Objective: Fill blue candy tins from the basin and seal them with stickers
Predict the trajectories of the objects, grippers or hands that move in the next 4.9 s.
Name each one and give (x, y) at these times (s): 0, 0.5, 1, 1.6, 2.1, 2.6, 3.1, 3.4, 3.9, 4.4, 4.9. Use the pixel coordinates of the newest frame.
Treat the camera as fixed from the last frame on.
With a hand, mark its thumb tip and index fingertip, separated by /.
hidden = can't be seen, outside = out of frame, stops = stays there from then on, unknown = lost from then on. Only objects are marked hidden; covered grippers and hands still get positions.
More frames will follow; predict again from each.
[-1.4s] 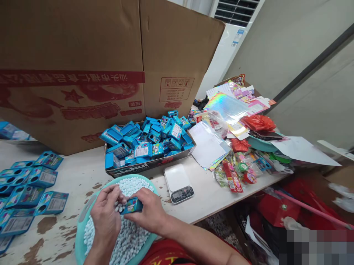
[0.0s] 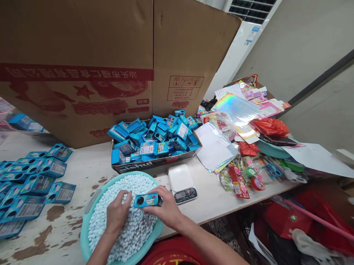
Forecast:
blue candy tin: (147, 200) (135, 207) (137, 205) (139, 205) (140, 206) (149, 204) (155, 197) (148, 199) (138, 202) (138, 199) (140, 199)
left hand: (129, 194)/(130, 194) (121, 188)/(120, 196) (114, 184)/(115, 193) (114, 182)/(119, 189) (118, 184)/(123, 186) (128, 182)/(129, 182) (137, 193)/(134, 197) (116, 186)/(119, 193) (110, 182)/(113, 192) (118, 178)/(117, 183) (118, 176)/(118, 183)
right hand: (143, 212)/(147, 195) (129, 217)/(133, 204) (129, 214)/(130, 202) (129, 211)/(131, 198) (131, 212)/(134, 199) (145, 210)/(148, 197) (150, 202)/(153, 192) (142, 205)/(145, 195) (130, 208)/(131, 199) (130, 206)/(131, 195) (130, 206)/(131, 194)

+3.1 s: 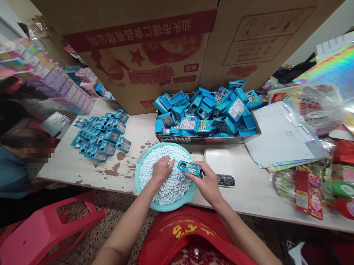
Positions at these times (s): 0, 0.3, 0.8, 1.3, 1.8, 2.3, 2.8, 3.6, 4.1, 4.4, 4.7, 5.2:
blue candy tin: (189, 169) (183, 168) (174, 167) (175, 165) (176, 166) (183, 167) (173, 166) (224, 160) stops
left hand: (174, 160)/(171, 162) (159, 149)/(161, 156) (155, 145)/(157, 153) (162, 143)/(160, 147) (162, 141)/(161, 147) (164, 152)/(166, 155) (171, 171)/(176, 151) (180, 164)/(180, 157) (216, 155)/(218, 148) (227, 156)/(228, 146) (201, 152)/(199, 149) (170, 162)/(172, 161)
right hand: (186, 172)/(190, 164) (180, 172)/(183, 164) (169, 170)/(171, 163) (169, 168)/(171, 160) (170, 169)/(172, 160) (180, 171)/(184, 161) (170, 172)/(174, 160) (235, 168)/(242, 162) (261, 184)/(261, 183) (258, 179)/(258, 178) (236, 170)/(241, 162) (221, 161)/(223, 156)

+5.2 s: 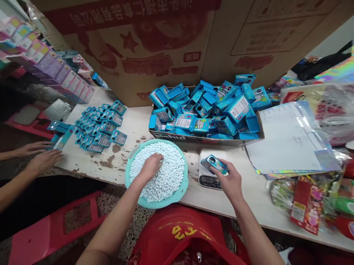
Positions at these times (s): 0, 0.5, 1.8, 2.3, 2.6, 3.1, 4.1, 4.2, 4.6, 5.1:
blue candy tin: (215, 165) (190, 169) hidden (113, 150) stops
blue candy tin: (185, 122) (185, 122) (185, 122) (190, 121) (196, 156) (188, 169) (164, 171) (165, 171) stops
left hand: (160, 161)/(164, 160) (172, 159)/(173, 161) unknown
right hand: (213, 166)/(217, 160) (187, 172)/(188, 164) (201, 135)/(204, 127) (190, 132)/(194, 114) (192, 169)/(189, 152) (185, 169)/(187, 162) (161, 176)/(163, 168) stops

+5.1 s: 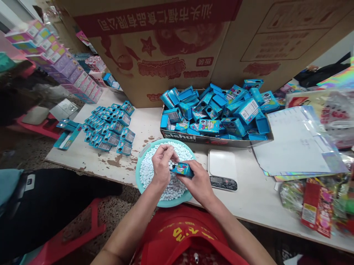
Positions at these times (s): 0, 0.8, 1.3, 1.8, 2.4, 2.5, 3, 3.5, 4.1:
blue candy tin: (182, 169) (187, 167) (193, 166) (179, 171) (180, 170) (181, 169) (183, 169) (184, 169) (184, 166)
left hand: (171, 145)/(172, 149) (165, 142)/(167, 143) (175, 157)/(174, 157) (164, 150)/(163, 152) (168, 146)/(169, 150) (169, 146)/(170, 150) (173, 144)/(172, 148) (173, 143)/(172, 146) (171, 142)/(169, 145)
right hand: (180, 172)/(180, 164) (183, 171)/(188, 161) (190, 170)/(193, 163) (179, 173)/(179, 167) (177, 173)/(179, 165) (178, 173)/(180, 165) (179, 172)/(182, 164) (180, 171)/(183, 163) (180, 170)/(183, 161)

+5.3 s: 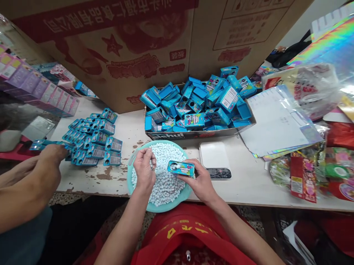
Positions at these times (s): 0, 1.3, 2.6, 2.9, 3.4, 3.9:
blue candy tin: (181, 169) (219, 153) stops
left hand: (153, 149)/(151, 152) (169, 156)/(168, 154) (163, 162)/(161, 160) (162, 161)/(162, 159) (167, 140)/(166, 147) (218, 126)/(216, 137)
right hand: (179, 175)/(183, 164) (245, 164)/(245, 162) (236, 162)/(236, 161) (234, 162)/(235, 161) (236, 163)/(236, 161) (220, 152)/(222, 147)

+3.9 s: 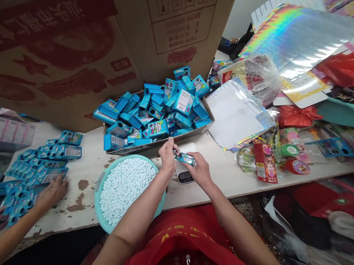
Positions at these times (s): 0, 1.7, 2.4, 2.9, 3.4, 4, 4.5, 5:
blue candy tin: (185, 158) (187, 157) (187, 157) (187, 157) (187, 157) (183, 158) (167, 171) (162, 173)
right hand: (183, 160)/(185, 154) (207, 169)/(209, 166) (212, 169)/(213, 167) (212, 167)/(213, 165) (208, 167)/(210, 166) (182, 162)/(187, 156) (167, 175)/(167, 168) (161, 178)/(162, 170)

